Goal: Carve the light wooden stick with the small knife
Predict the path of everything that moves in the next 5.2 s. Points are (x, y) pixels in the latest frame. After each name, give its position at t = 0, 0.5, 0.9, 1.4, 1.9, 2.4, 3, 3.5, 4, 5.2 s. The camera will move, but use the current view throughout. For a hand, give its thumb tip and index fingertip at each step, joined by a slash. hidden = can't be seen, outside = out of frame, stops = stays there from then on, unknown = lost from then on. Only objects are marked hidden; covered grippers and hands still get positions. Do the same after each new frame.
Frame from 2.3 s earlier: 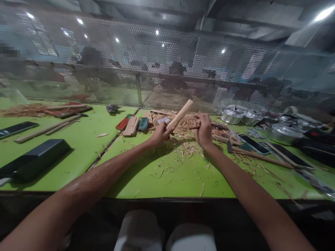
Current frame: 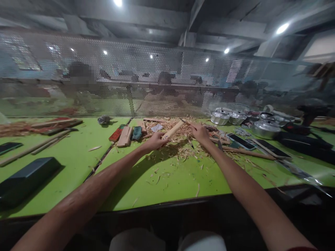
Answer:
light wooden stick: (173, 130) (174, 129) (168, 126) (170, 125) (173, 126) (173, 128) (171, 127) (173, 128) (174, 127) (176, 124)
small carving knife: (187, 123) (185, 125) (184, 127) (176, 129) (182, 125) (198, 122) (173, 131) (176, 129) (176, 129) (203, 127)
right hand: (191, 127)/(187, 125) (202, 126)/(200, 128) (182, 128)/(179, 128) (179, 131)/(177, 130) (186, 128)/(184, 127) (194, 121)/(190, 121) (177, 134)/(174, 131) (179, 132)/(177, 129) (180, 131)/(178, 128) (205, 121)/(202, 122)

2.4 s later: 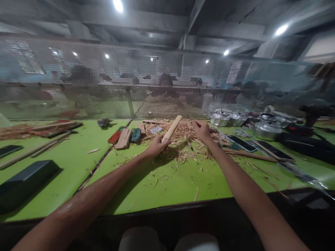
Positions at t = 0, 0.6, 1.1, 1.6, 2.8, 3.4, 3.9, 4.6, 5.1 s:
light wooden stick: (172, 130) (170, 128) (172, 129) (173, 128) (175, 125) (170, 128) (176, 127) (170, 123) (179, 134)
small carving knife: (197, 123) (172, 132) (175, 131) (175, 130) (203, 128) (174, 130) (173, 130) (172, 131) (201, 125)
left hand: (173, 141)/(168, 142) (172, 139)/(164, 142) (172, 139)/(166, 141) (172, 138)/(166, 140) (172, 138)/(165, 141) (171, 141)/(163, 141) (176, 145)/(169, 143) (171, 145)/(167, 139) (172, 153)/(169, 146)
right hand: (193, 122)/(189, 122) (177, 135)/(174, 133) (179, 133)/(177, 130) (180, 132)/(177, 129) (205, 122)/(202, 123) (177, 134)/(172, 131) unknown

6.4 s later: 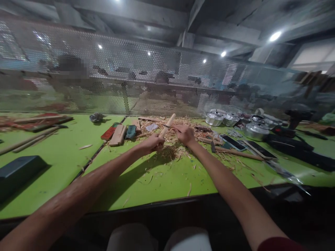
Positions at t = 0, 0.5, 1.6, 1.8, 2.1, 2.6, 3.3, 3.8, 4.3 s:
light wooden stick: (167, 127) (170, 126) (168, 129) (171, 128) (166, 126) (165, 123) (164, 124) (162, 130) (158, 143)
small carving knife: (171, 127) (195, 122) (186, 123) (192, 123) (184, 124) (165, 131) (179, 125) (161, 144) hidden
left hand: (165, 144)/(161, 138) (167, 146)/(162, 140) (165, 148)/(161, 142) (166, 149)/(162, 144) (165, 145)/(161, 141) (164, 143)/(160, 138) (163, 143)/(160, 140) (161, 152)/(157, 149) (154, 172)/(152, 166)
right hand: (173, 129)/(170, 128) (195, 120)/(192, 126) (186, 123)/(185, 125) (192, 121)/(190, 127) (182, 122)/(179, 125) (169, 133)/(165, 133) (177, 125)/(174, 126) (167, 144)/(162, 143) (183, 131)/(180, 132)

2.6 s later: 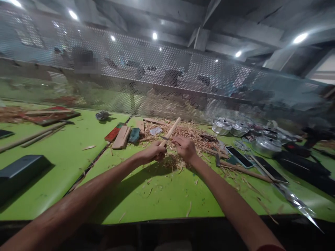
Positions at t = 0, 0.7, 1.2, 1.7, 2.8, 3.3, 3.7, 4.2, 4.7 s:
light wooden stick: (170, 132) (169, 134) (166, 143) (160, 159) (140, 182) (147, 188) (149, 193) (154, 190) (157, 199)
small carving knife: (169, 139) (184, 134) (163, 154) hidden hidden (158, 168) (191, 142) (160, 172) (187, 151)
left hand: (167, 153)/(163, 147) (166, 154)/(162, 149) (163, 167)/(158, 163) (154, 192)/(152, 184) (139, 230)/(135, 220) (144, 232)/(140, 220) outside/(141, 232) (148, 240)/(146, 226) outside/(144, 242)
right hand: (172, 141)/(168, 140) (182, 134)/(178, 134) (170, 155)/(164, 153) (188, 140)/(185, 141) (190, 142)/(188, 145) (163, 174)/(163, 171) (192, 141)/(189, 144) (167, 176)/(166, 171) (190, 149)/(186, 150)

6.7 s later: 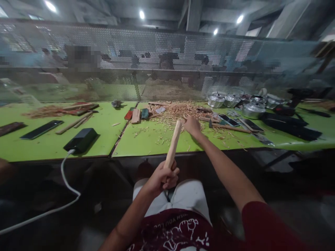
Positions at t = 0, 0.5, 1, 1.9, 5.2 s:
light wooden stick: (173, 146) (169, 150) (171, 149) (182, 161) (168, 107)
small carving knife: (183, 120) (173, 141) (183, 119) hidden hidden
left hand: (176, 175)/(171, 168) (176, 174)/(169, 169) (172, 180)/(166, 172) (179, 187)/(176, 179) (169, 108)/(167, 103)
right hand: (185, 121)/(187, 123) (180, 141)/(180, 141) (187, 123)/(186, 124) (187, 128)/(187, 131) unknown

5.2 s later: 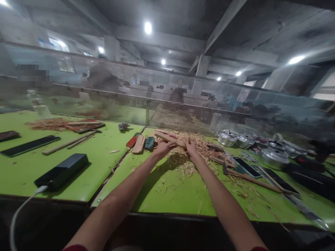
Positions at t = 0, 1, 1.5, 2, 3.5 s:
light wooden stick: (176, 142) (171, 150) (173, 153) hidden (179, 152)
small carving knife: hidden (179, 146) (182, 146) (184, 146) (192, 142)
left hand: (177, 143)/(175, 137) (179, 153)/(174, 152) (180, 157)/(176, 155) unknown

